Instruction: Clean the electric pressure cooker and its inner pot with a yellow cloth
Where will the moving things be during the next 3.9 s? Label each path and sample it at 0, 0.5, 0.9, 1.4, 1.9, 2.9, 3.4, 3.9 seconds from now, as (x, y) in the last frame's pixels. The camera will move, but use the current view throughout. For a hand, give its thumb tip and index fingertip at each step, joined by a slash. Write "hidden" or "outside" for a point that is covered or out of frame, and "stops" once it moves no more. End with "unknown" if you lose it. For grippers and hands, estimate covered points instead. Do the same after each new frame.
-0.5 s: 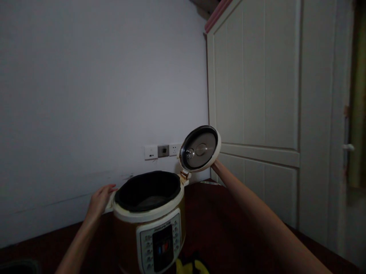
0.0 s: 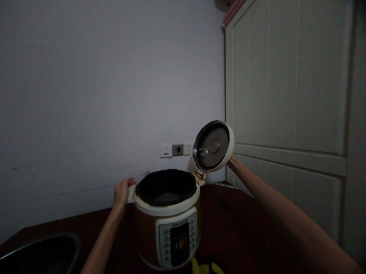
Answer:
yellow cloth with black trim: (206, 266) (206, 266) (206, 266) (206, 266) (206, 266) (206, 266) (213, 250) (218, 238)
white and brown pressure cooker lid: hidden (189, 148) (178, 160) (170, 178) (169, 184) stops

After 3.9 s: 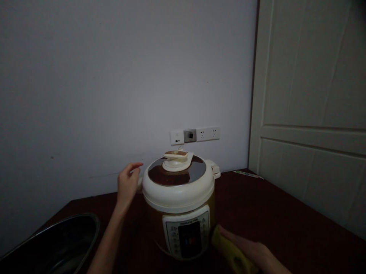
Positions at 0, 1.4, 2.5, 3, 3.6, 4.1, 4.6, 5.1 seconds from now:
yellow cloth with black trim: (230, 252) (195, 146) (193, 158) (196, 155) (212, 167) (203, 192) (215, 153) (218, 167)
left hand: (138, 168)/(142, 165) (153, 165)/(155, 163) stops
right hand: (237, 270)/(218, 227) (192, 149)/(197, 157) (194, 167)/(188, 164) (196, 163)/(191, 161) (210, 179)/(209, 163) (202, 212)/(197, 188) (218, 153)/(216, 159) (218, 178)/(213, 170)

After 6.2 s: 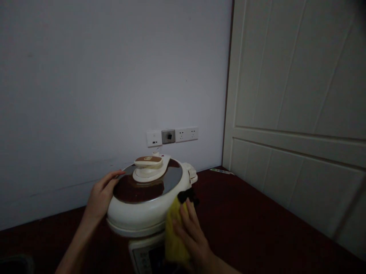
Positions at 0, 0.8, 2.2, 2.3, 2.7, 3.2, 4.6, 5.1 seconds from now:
yellow cloth with black trim: (178, 227) (169, 193) (127, 182) (130, 177) (140, 159) (147, 154) (130, 210) (119, 172)
left hand: (120, 178)/(124, 174) (98, 182)/(103, 171) (127, 184)/(125, 171) (130, 174)/(131, 166) (145, 157)/(147, 164) (147, 158)/(148, 164) (130, 222)/(124, 192) (119, 172)/(126, 178)
right hand: (178, 259)/(173, 222) (172, 207)/(162, 187) (187, 175)/(189, 163) (186, 176)/(188, 165) (186, 175)/(187, 166) (186, 176)/(186, 166) (188, 176)/(189, 168) (188, 176)/(188, 168)

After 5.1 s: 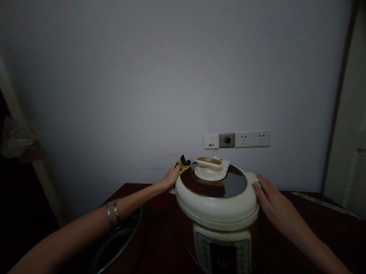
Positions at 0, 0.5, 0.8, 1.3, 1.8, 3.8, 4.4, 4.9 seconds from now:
yellow cloth with black trim: (183, 164) (179, 167) (177, 168) (170, 179) (169, 177) hidden (190, 175) (222, 197)

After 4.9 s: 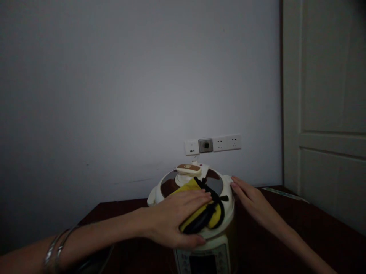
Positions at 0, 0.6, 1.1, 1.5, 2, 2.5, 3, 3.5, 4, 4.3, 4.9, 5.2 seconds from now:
yellow cloth with black trim: (199, 205) (211, 214) (231, 157) (202, 160) (203, 164) (201, 159) (209, 175) (203, 159) (213, 164) (217, 169) (231, 171) (237, 189)
left hand: (204, 249)/(218, 201) (204, 179)/(206, 181) (152, 150)/(158, 149) (165, 176)/(168, 173) (168, 179)/(170, 173) stops
right hand: (231, 184)/(227, 178) (238, 246)/(217, 219) (236, 161)/(232, 155) (200, 161)/(200, 163) (204, 170)/(201, 173) (199, 159)/(203, 164) (205, 182)/(200, 181) (201, 159)/(205, 167) (212, 167)/(214, 176) (223, 173)/(217, 175) (233, 174)/(229, 182) (240, 208)/(236, 188)

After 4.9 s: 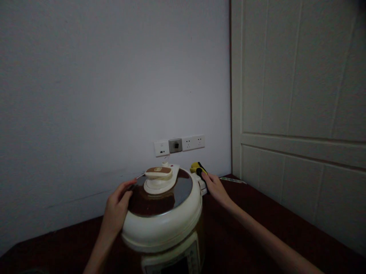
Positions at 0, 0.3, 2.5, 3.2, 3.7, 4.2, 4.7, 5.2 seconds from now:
yellow cloth with black trim: (198, 169) (204, 185) (144, 222) (135, 219) (126, 206) (190, 186) (178, 164) (180, 173)
left hand: (133, 189)/(137, 182) (133, 189)/(137, 182) (129, 196)/(132, 192) (128, 195)/(132, 188) (127, 195)/(130, 191) (125, 189)/(129, 184) (140, 196)/(138, 186) (138, 195)/(136, 186)
right hand: (201, 171)/(197, 179) (207, 202)/(204, 184) (137, 263)/(128, 242) (126, 252)/(121, 237) (112, 230)/(117, 218) (192, 192)/(185, 180) (174, 162)/(177, 169) (172, 183)/(167, 182)

